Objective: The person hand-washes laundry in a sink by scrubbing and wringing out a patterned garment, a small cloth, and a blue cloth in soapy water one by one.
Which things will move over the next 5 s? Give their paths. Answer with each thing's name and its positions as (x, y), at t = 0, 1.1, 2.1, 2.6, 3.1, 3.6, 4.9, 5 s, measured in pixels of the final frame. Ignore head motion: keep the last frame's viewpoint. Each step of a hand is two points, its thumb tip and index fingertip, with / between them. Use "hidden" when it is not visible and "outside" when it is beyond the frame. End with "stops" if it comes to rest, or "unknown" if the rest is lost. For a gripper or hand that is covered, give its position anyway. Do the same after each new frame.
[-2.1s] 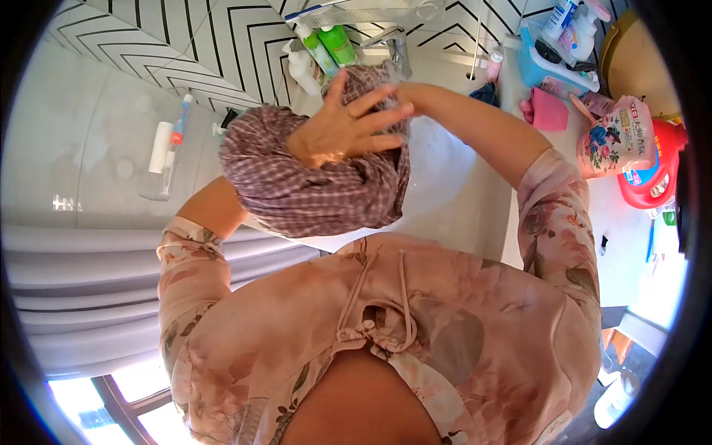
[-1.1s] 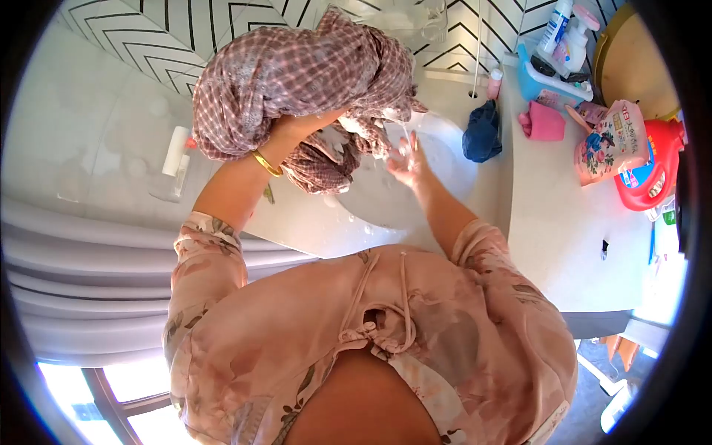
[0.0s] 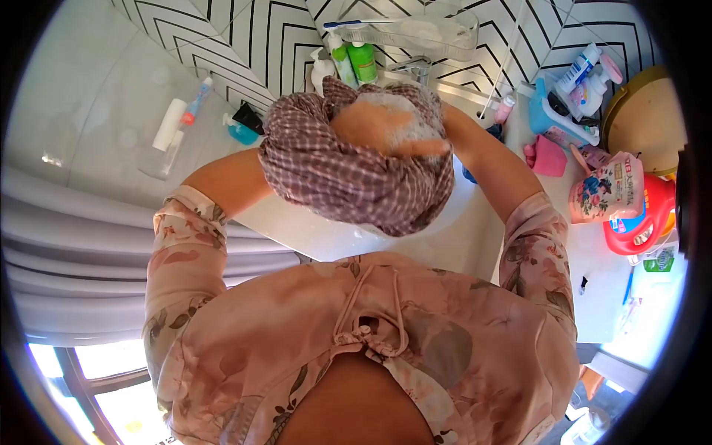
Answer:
brown plaid garment: (354, 167) (317, 90) (329, 170) (313, 175) (290, 148) (289, 150) (279, 159) (279, 159)
small cream cloth with green print: (252, 174) (252, 174) (252, 174) (252, 174) (252, 174) hidden (391, 153) (409, 160)
left hand: (374, 162)/(410, 155) (343, 78)/(362, 78) (340, 149)/(353, 131) (314, 153)/(312, 129) (291, 146)/(282, 134) (251, 158)/(249, 159) (345, 126)/(349, 124) (364, 136)/(371, 138)
right hand: (372, 110)/(368, 86) (418, 102)/(379, 107) (344, 144)/(346, 129) (308, 144)/(306, 133) (309, 133)/(306, 138) (296, 138)/(309, 148) (370, 144)/(365, 142) (399, 145)/(389, 146)

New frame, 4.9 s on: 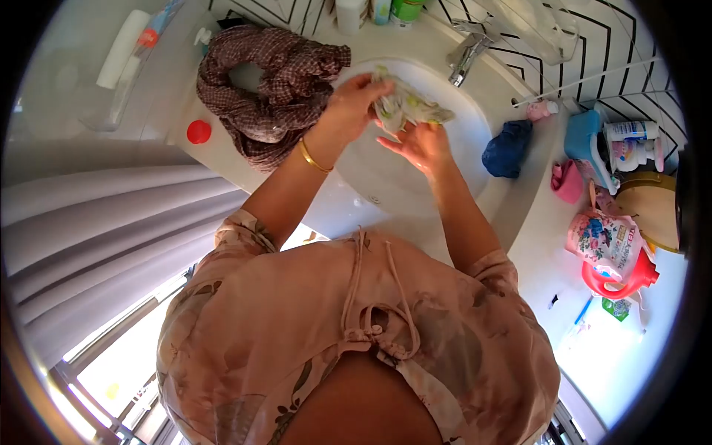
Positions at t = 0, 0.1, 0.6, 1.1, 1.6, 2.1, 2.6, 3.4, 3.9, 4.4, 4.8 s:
small cream cloth with green print: (405, 107) (424, 118) (388, 121) (401, 126) (366, 119) (400, 125) (403, 129) (409, 129) (401, 141) (392, 136) (429, 157)
left hand: (387, 82)/(389, 77) (401, 96)/(405, 98) (369, 105)/(364, 111) (400, 106)/(410, 108) (383, 102)/(398, 108) (383, 106)/(390, 117) (396, 111)/(402, 119) (399, 103)/(410, 111) (389, 113)/(401, 122) (391, 119)/(410, 125) (411, 114)/(428, 125)
right hand: (407, 110)/(396, 101) (438, 119)/(421, 112) (421, 122)/(431, 131) (406, 101)/(408, 108) (370, 124)/(370, 121) (410, 119)/(405, 125) (432, 113)/(433, 114) (429, 129)/(423, 128) (418, 134)/(414, 136) (396, 132)/(402, 118) (424, 119)/(421, 133)

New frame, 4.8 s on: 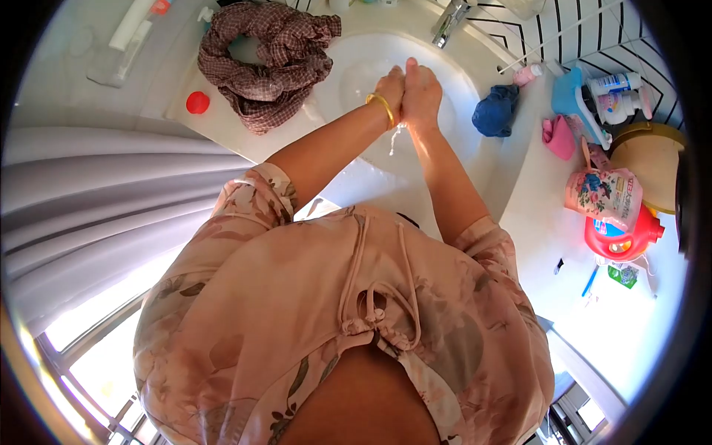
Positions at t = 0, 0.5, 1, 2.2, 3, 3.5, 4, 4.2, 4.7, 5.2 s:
small cream cloth with green print: (420, 103) (471, 127) (481, 165) (300, 111) (370, 188) (359, 118) (418, 112) (391, 116) (379, 87) (390, 92)
left hand: (397, 65)/(414, 76) (454, 87)/(451, 94) (344, 96)/(343, 92) (271, 79)/(273, 59) (274, 79)/(275, 59) (274, 83)/(275, 63) (378, 100)/(373, 97) (371, 88)/(364, 98) (389, 78)/(402, 89) (372, 82)/(376, 93)
right hand: (409, 65)/(407, 80) (509, 120)/(497, 113) (465, 157)/(479, 149) (293, 133)/(284, 117) (392, 207)/(374, 202) (354, 114)/(354, 114) (421, 119)/(429, 113) (398, 123)/(402, 121) (377, 88)/(382, 88) (400, 93)/(398, 99)

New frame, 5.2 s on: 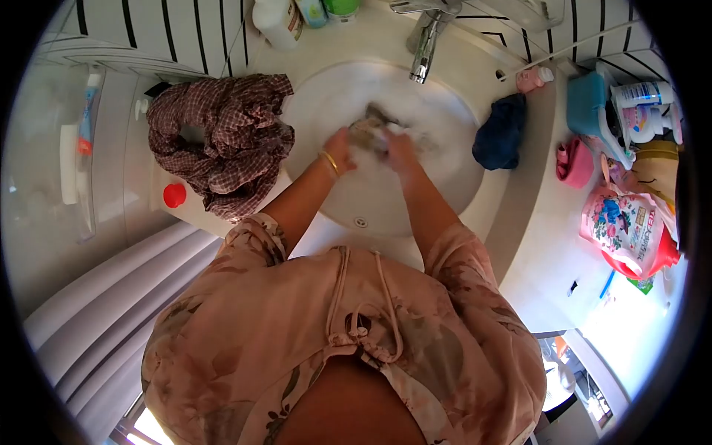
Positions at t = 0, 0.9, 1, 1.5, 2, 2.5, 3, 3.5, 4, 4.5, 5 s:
small cream cloth with green print: (373, 130) (339, 147) (356, 138) (360, 137) (401, 133) (450, 71) (390, 16) (410, 123) (370, 136) (370, 133) (380, 140)
left hand: (348, 126)/(356, 134) (352, 116)/(373, 123) (368, 118)/(386, 125) (350, 120)/(361, 124) (395, 99)/(407, 106) (396, 115)/(402, 122) (347, 118)/(354, 123) (342, 128)/(350, 135) (357, 126)/(371, 133) (345, 122)/(359, 129) (358, 124)/(374, 127)
right hand: (384, 128)/(384, 134) (338, 144)/(344, 140) (365, 127)/(369, 127) (352, 138)/(354, 138) (410, 119)/(405, 119) (435, 89)/(438, 74) (368, 37)/(369, 18) (401, 144)/(403, 136) (348, 154)/(355, 140) (392, 125)/(397, 125) (402, 115)/(404, 122)

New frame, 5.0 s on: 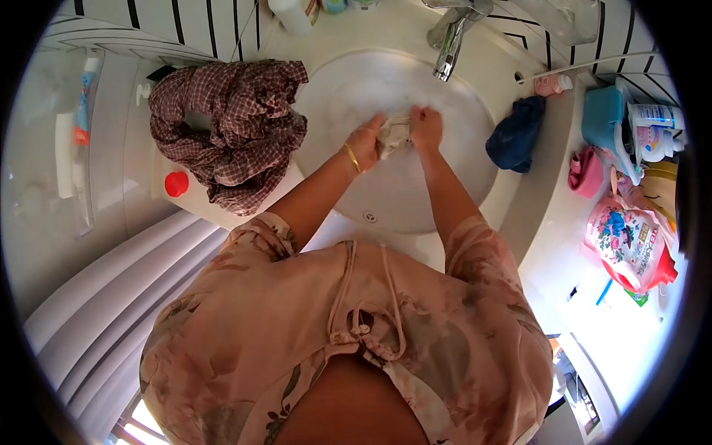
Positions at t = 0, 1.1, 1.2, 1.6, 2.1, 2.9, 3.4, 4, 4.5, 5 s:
small cream cloth with green print: (394, 133) (394, 132) (392, 132) (416, 168) (427, 163) (444, 208) (415, 202) (398, 176) (423, 215) (409, 251)
left hand: (373, 117)/(388, 120) (367, 132)/(366, 141) (371, 135)/(366, 142) (404, 157)/(397, 114) (411, 170)/(418, 135) (407, 213)/(434, 224) (419, 201)/(440, 197) (422, 193)/(411, 193) (438, 243)/(416, 235) (437, 275)/(420, 271)
right hand: (417, 109)/(419, 116) (416, 136)/(417, 132) (413, 130)/(415, 127) (425, 150)/(430, 147) (458, 172)/(436, 163) (457, 190)/(466, 179) (430, 160)/(423, 163) (393, 139)/(404, 149) (449, 210)/(425, 207) (433, 241)/(434, 235)

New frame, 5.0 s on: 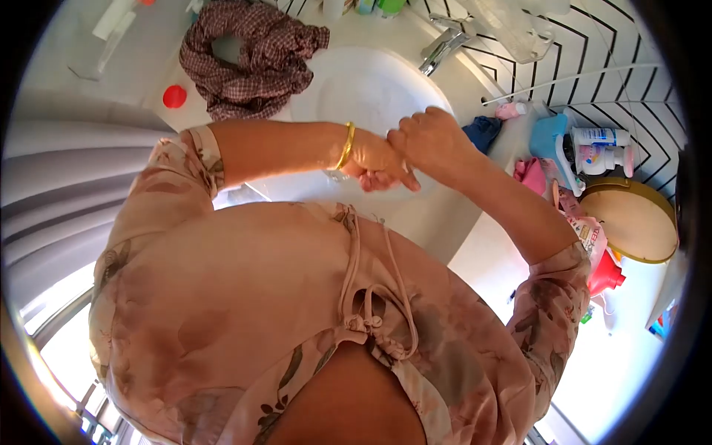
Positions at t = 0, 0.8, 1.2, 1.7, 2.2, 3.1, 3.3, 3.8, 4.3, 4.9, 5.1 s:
small cream cloth with green print: (384, 158) (369, 146) (390, 146) (406, 145) (413, 143) (423, 165) (442, 181) (548, 327) (526, 311) stops
dark blue cloth: (483, 132) (483, 132) (483, 132) (483, 132) (483, 132) (483, 132) (483, 132) (483, 132) (483, 132) (380, 112) (369, 117)
left hand: (403, 186)/(390, 178) (361, 154)/(356, 147) (398, 167)/(388, 151) (395, 119)/(411, 131) (371, 105)/(380, 105) (459, 161)/(456, 158) (452, 159)/(446, 151) (406, 152)/(403, 156) (374, 141)/(372, 145) (356, 107)/(361, 113) (336, 99)/(327, 96)
right hand: (404, 154)/(406, 147) (367, 150)/(370, 143) (409, 155)/(405, 150) (430, 184)/(438, 162) (477, 172)/(474, 172) (404, 194)/(402, 191) (463, 213)/(461, 200) (566, 336)/(568, 334) (483, 203)/(495, 186) (419, 99)/(412, 115) (413, 121)/(413, 125)

